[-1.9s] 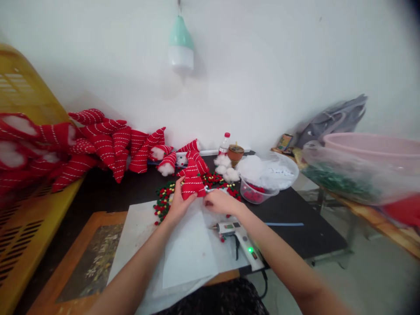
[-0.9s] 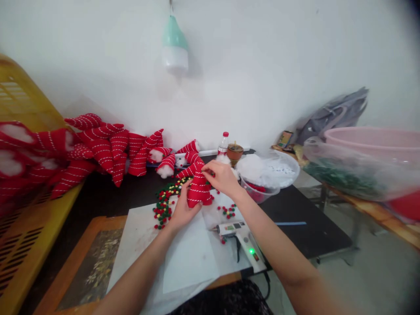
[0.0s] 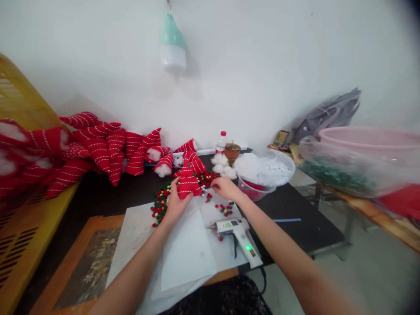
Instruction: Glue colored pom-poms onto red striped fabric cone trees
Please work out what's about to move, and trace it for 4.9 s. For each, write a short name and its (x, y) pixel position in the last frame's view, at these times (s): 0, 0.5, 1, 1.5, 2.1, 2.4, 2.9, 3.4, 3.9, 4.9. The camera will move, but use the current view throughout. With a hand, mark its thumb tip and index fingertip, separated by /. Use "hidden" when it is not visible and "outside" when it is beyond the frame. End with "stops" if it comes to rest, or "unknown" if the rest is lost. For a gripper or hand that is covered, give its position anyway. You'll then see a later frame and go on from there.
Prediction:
red striped fabric cone tree: (188, 181) (190, 183) (191, 185) (191, 183) (195, 185) (195, 185) (183, 179) (178, 177) (187, 181) (190, 187)
small green pom-pom: (188, 166) (192, 169) (193, 171) (193, 169) (197, 169) (197, 169) (183, 164) (185, 165) (188, 165) hidden
small white pom-pom: hidden (207, 183) (196, 186) (197, 183) (198, 186) (198, 185) (184, 177) (179, 175) (192, 181) hidden
small red pom-pom: hidden hidden hidden (222, 209) (208, 180) (204, 184) hidden hidden hidden hidden
small yellow pom-pom: hidden hidden hidden hidden hidden hidden hidden hidden (203, 176) (189, 186)
left hand: (192, 192)/(180, 177) (193, 193)/(183, 177) (197, 195)/(186, 177) (196, 195)/(185, 178) (197, 197)/(188, 179) (197, 198)/(188, 179) (186, 189)/(176, 177) (181, 186)/(170, 176) (192, 192)/(180, 177) (196, 199)/(186, 178)
right hand: (216, 188)/(210, 190) (209, 185)/(207, 185) (200, 185)/(196, 187) (228, 211)/(226, 213) (209, 186)/(207, 184) (207, 187)/(203, 180) (214, 180)/(209, 181) (203, 178)/(206, 175) (205, 179)/(203, 180) (194, 186)/(193, 188)

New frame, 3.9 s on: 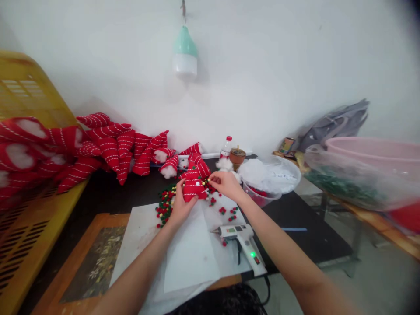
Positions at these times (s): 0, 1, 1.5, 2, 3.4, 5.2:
red striped fabric cone tree: (193, 184) (195, 190) (195, 190) (195, 186) (201, 189) (173, 227)
small green pom-pom: (194, 168) hidden hidden (199, 172) hidden (162, 202)
small white pom-pom: (198, 184) hidden hidden (202, 187) (206, 191) (167, 227)
small yellow pom-pom: (209, 179) (195, 189) (194, 187) (194, 185) (198, 188) (157, 230)
small yellow pom-pom: hidden hidden hidden hidden (209, 173) (183, 222)
left hand: (197, 195)/(186, 180) (201, 202)/(191, 181) (201, 202)/(192, 181) (198, 198)/(188, 181) (203, 202)/(193, 181) (171, 249)/(163, 215)
right hand: (210, 183)/(208, 183) (200, 188)/(198, 191) (199, 189)/(198, 191) unknown

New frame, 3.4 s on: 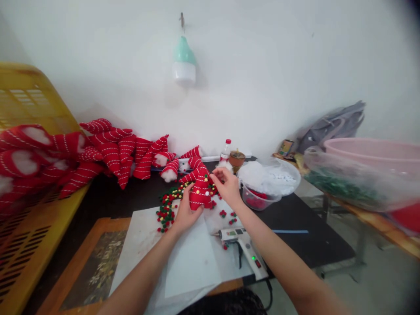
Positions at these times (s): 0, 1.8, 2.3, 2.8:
red striped fabric cone tree: (201, 192) (174, 229) outside hidden
small green pom-pom: hidden (163, 205) (84, 314) hidden
small white pom-pom: (207, 193) (168, 230) outside hidden
small yellow pom-pom: (198, 191) (158, 233) hidden hidden
small yellow pom-pom: (209, 176) (183, 225) (130, 311) hidden
left hand: (203, 205)/(193, 184) (172, 252)/(164, 218) outside/(103, 309) unknown
right hand: (211, 175)/(212, 175) (216, 237)/(208, 243) (235, 234)/(231, 235) (259, 249)/(256, 245)

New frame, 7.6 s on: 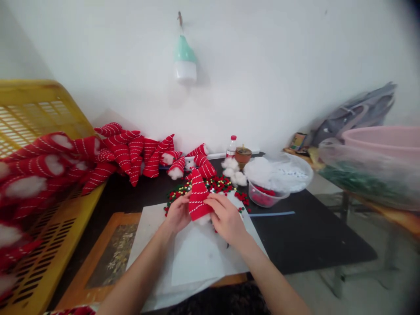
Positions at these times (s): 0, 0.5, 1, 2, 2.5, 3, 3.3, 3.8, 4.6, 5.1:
red striped fabric cone tree: (199, 199) (190, 203) (190, 208) (192, 202) (198, 202) (202, 203) (203, 204) (207, 206) (197, 195) (195, 193)
white hot glue gun: (230, 218) (225, 226) (225, 226) (225, 226) (225, 226) (225, 226) (225, 226) (225, 226) (225, 226) (231, 223)
left hand: (191, 200)/(197, 193) (190, 204)/(194, 187) (188, 208)/(196, 191) (196, 198)/(193, 191) (197, 196)/(198, 192) (201, 195)/(202, 197) (202, 197)/(201, 198) (198, 195)/(208, 199) (198, 197)/(201, 196) (194, 195)/(200, 198)
right hand: (214, 207)/(200, 202) (215, 215)/(209, 207) (206, 209)/(198, 212) (203, 216)/(201, 216) (213, 214)/(205, 214) (215, 211)/(208, 204) (217, 213)/(209, 212) (215, 199)/(205, 199) (223, 206)/(221, 206) (239, 241)/(240, 232)

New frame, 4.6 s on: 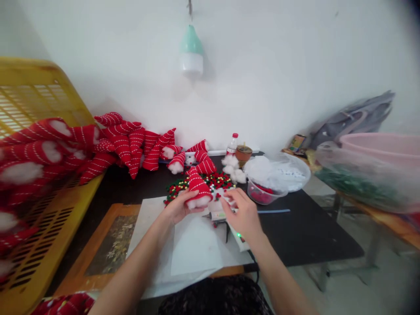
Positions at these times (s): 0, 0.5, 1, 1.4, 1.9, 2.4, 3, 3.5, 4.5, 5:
white hot glue gun: (227, 220) (232, 218) (251, 214) (237, 215) (235, 216) (238, 217) (234, 206) (235, 209) (245, 206) (243, 207)
left hand: (199, 192)/(202, 191) (195, 189)/(201, 192) (198, 194)/(200, 181) (204, 199)/(200, 179) (204, 199)/(199, 179) (202, 197)/(196, 178) (205, 201)/(196, 178) (205, 199)/(194, 177) (202, 202)/(195, 180) (202, 203)/(194, 179)
right hand: (224, 201)/(222, 201) (237, 235)/(239, 227) (241, 225)/(236, 218) (231, 224)/(225, 231) (230, 226)/(227, 233) (232, 227)/(227, 226) (228, 216)/(224, 214) (228, 218)/(225, 215) (237, 215)/(233, 225) (236, 217)/(233, 228)

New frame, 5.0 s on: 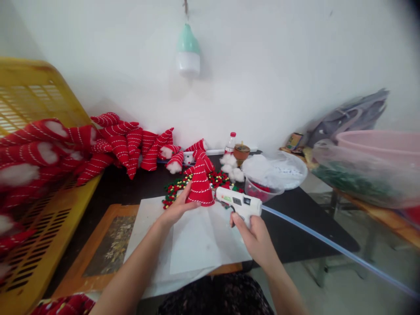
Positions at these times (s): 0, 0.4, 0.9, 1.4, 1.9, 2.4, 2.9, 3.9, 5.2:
white hot glue gun: (241, 205) (243, 207) (221, 208) (220, 207) (228, 203) (226, 200) (227, 200) (234, 195) (235, 192)
right hand: (234, 215)/(231, 226) (233, 217)/(229, 215) (217, 219)/(215, 209) (216, 218)/(215, 211) (219, 213)/(217, 206) (219, 210)/(217, 204) (220, 209)/(219, 199) (226, 202)/(222, 214) (225, 202)/(220, 207)

